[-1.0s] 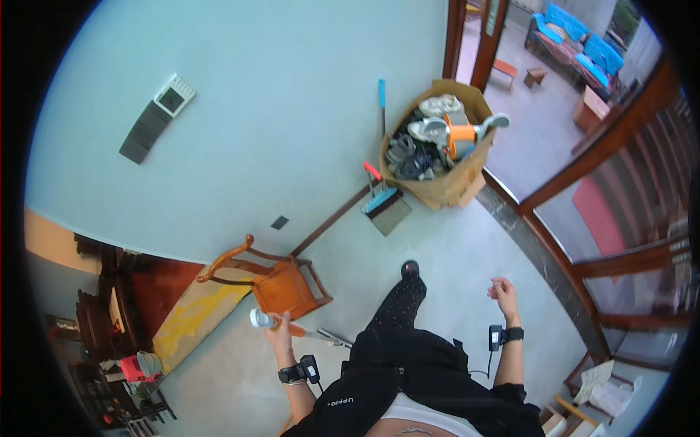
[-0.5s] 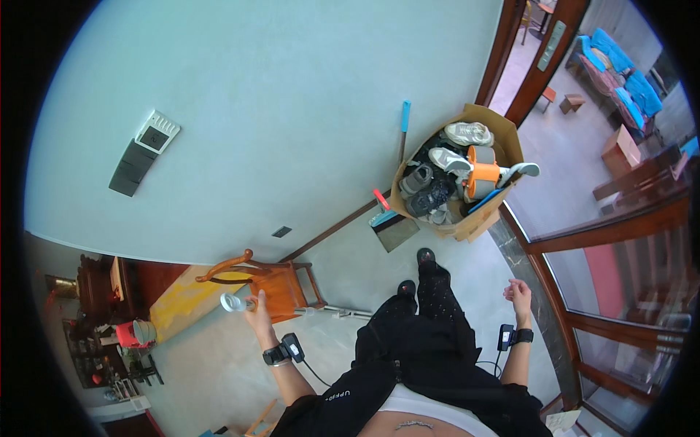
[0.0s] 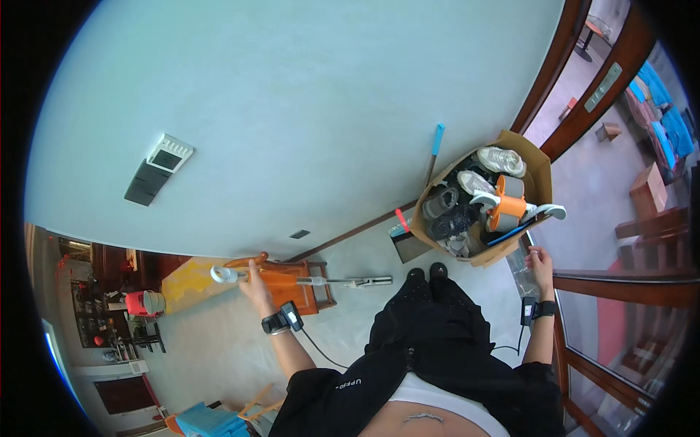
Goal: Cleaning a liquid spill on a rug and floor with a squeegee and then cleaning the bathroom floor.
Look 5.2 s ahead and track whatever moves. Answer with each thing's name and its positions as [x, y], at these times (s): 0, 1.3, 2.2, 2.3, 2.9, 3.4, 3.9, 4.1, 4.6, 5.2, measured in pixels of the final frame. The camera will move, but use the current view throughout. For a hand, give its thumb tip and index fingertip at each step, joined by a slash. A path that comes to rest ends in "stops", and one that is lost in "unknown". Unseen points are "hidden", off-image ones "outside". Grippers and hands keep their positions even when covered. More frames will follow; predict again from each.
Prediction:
squeegee mop with orange grip: [305, 281] [314, 215] stops
left hand: [249, 262]/[252, 266] [294, 280]/[301, 285] [380, 431]/[390, 425] [380, 421]/[388, 417] [382, 391]/[366, 396] [359, 410]/[347, 413] outside [419, 430]/[421, 430] outside [287, 422]/[290, 422]
right hand: [533, 252]/[530, 251] [506, 263]/[503, 268] [434, 252]/[433, 248] [417, 265]/[421, 267] [362, 406]/[367, 409] [348, 417]/[356, 414] [308, 363]/[311, 359] [349, 298]/[349, 293] [270, 345]/[275, 347] [288, 324]/[290, 319]

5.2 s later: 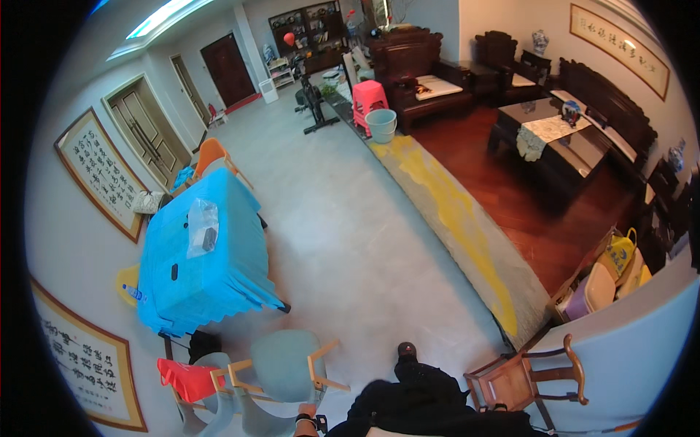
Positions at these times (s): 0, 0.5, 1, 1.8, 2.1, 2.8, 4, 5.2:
left hand: [315, 407]/[314, 407] [311, 348]/[307, 354] [314, 257]/[310, 264] [297, 220]/[294, 227] [295, 194]/[293, 200] [296, 156]/[296, 160] [330, 113]/[328, 115] [322, 114]/[321, 116]
right hand: [483, 406]/[488, 405] [440, 280]/[441, 282] [454, 307]/[457, 307] [391, 165]/[393, 169] [406, 211]/[410, 214] [398, 154]/[397, 157] [379, 136]/[381, 140] [378, 135]/[378, 138]

